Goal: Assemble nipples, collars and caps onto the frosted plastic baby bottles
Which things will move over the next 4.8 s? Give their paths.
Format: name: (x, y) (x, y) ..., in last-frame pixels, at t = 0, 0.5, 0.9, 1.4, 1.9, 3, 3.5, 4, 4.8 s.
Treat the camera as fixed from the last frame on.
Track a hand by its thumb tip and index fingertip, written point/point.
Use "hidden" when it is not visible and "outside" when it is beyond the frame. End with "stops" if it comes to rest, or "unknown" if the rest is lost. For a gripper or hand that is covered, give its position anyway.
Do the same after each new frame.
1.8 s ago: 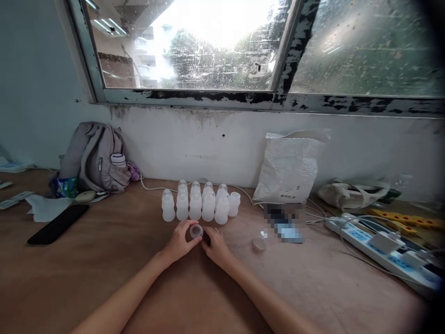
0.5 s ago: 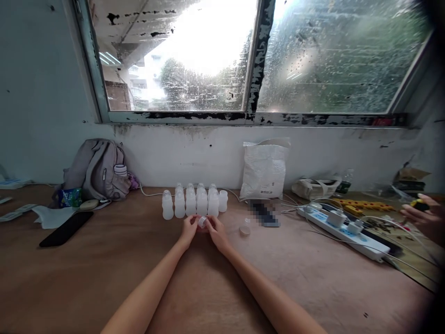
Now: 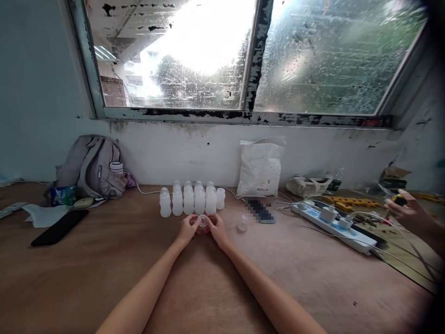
bottle collar with clear nipple: (202, 221) (202, 220) (202, 220) (202, 222) (202, 220) (204, 224) (204, 230) stops
left hand: (200, 217)/(200, 216) (200, 224)/(202, 219) (200, 225)/(202, 219) (201, 224)/(202, 221) (202, 220)/(204, 220) (204, 222)/(203, 225) (202, 229)/(203, 227) stops
right hand: (205, 216)/(206, 217) (205, 223)/(203, 218) (206, 224)/(203, 219) (206, 225)/(204, 223) (205, 220)/(201, 219) (205, 223)/(207, 227) (207, 228)/(206, 228) (207, 228)/(205, 227) (207, 232)/(205, 230)

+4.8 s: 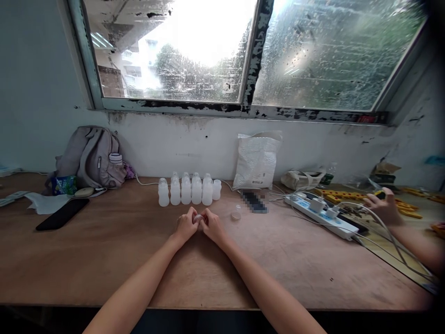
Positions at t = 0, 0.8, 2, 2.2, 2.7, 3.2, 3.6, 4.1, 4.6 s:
bottle collar with clear nipple: (198, 218) (197, 219) (205, 219) (201, 219) (198, 218) (196, 215) (194, 214) (194, 214) (193, 209)
left hand: (197, 219)/(197, 216) (194, 216)/(196, 215) (206, 222)/(205, 218) (203, 224)/(202, 217) (199, 223)/(200, 216) (197, 219)/(198, 213) (195, 218)/(195, 212) (195, 218)/(195, 212) (195, 211)/(193, 206)
right hand: (203, 220)/(201, 219) (203, 211)/(202, 214) (206, 208)/(207, 213) (204, 210)/(205, 211) (213, 208)/(217, 202) (220, 194)/(222, 191) (215, 193)/(220, 190) (218, 193)/(221, 191) (217, 200)/(218, 198)

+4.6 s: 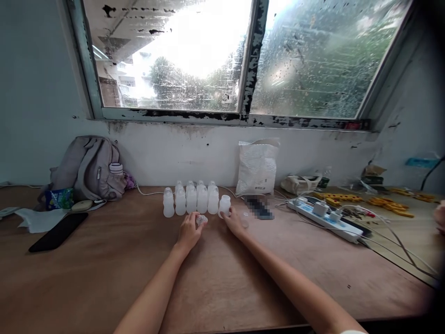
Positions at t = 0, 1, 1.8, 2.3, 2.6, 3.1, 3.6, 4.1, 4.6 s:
bottle collar with clear nipple: (202, 220) (203, 217) (210, 218) (213, 219) (213, 218) (214, 218) (217, 216) (219, 218) (221, 219)
frosted plastic baby bottle: (225, 206) (205, 230) (214, 231) (218, 235) (218, 234) (218, 234) (217, 230) (213, 223) (214, 225)
left hand: (204, 222)/(201, 216) (208, 219)/(204, 210) (213, 223)/(208, 212) (216, 226)/(211, 214) (217, 226)/(212, 216) (218, 227)/(212, 216) (222, 237)/(216, 229) (216, 229)/(211, 220) (216, 228)/(212, 222)
right hand: (223, 209)/(224, 206) (204, 239)/(202, 225) (216, 222)/(212, 214) (215, 221)/(216, 217) (216, 223)/(217, 217) (219, 221)/(217, 212) (223, 217)/(219, 210) (223, 215)/(217, 211) (223, 214)/(219, 216)

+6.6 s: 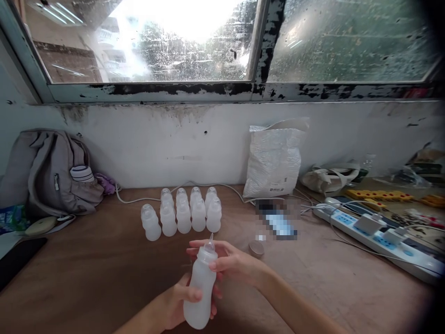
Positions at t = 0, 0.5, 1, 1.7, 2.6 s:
bottle collar with clear nipple: (208, 252) (215, 263) (217, 264) (207, 243) (222, 247)
frosted plastic baby bottle: (200, 293) (209, 313) (213, 308) (207, 272) (212, 274)
clear dome bottle cap: (257, 247) (257, 247) (257, 247) (257, 247) (228, 233)
left hand: (206, 293)/(217, 276) (215, 320)/(224, 303) (224, 318)/(227, 312) (220, 270)/(215, 257) (216, 270)/(215, 251)
right hand: (207, 268)/(192, 246) (203, 278)/(193, 261) (204, 272)/(197, 259) (241, 239)/(237, 220) (231, 226)/(222, 221)

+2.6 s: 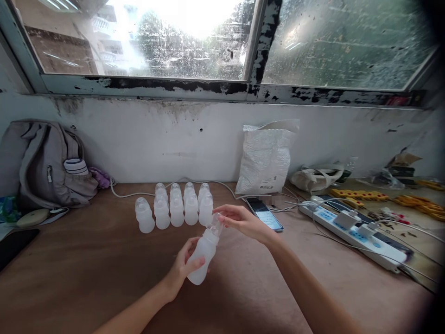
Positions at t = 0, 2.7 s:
bottle collar with clear nipple: (211, 237) (219, 244)
clear dome bottle cap: (217, 224) (224, 240)
left hand: (205, 257)/(205, 241) (193, 252)/(198, 251)
right hand: (220, 217)/(212, 214) (207, 260)/(207, 245)

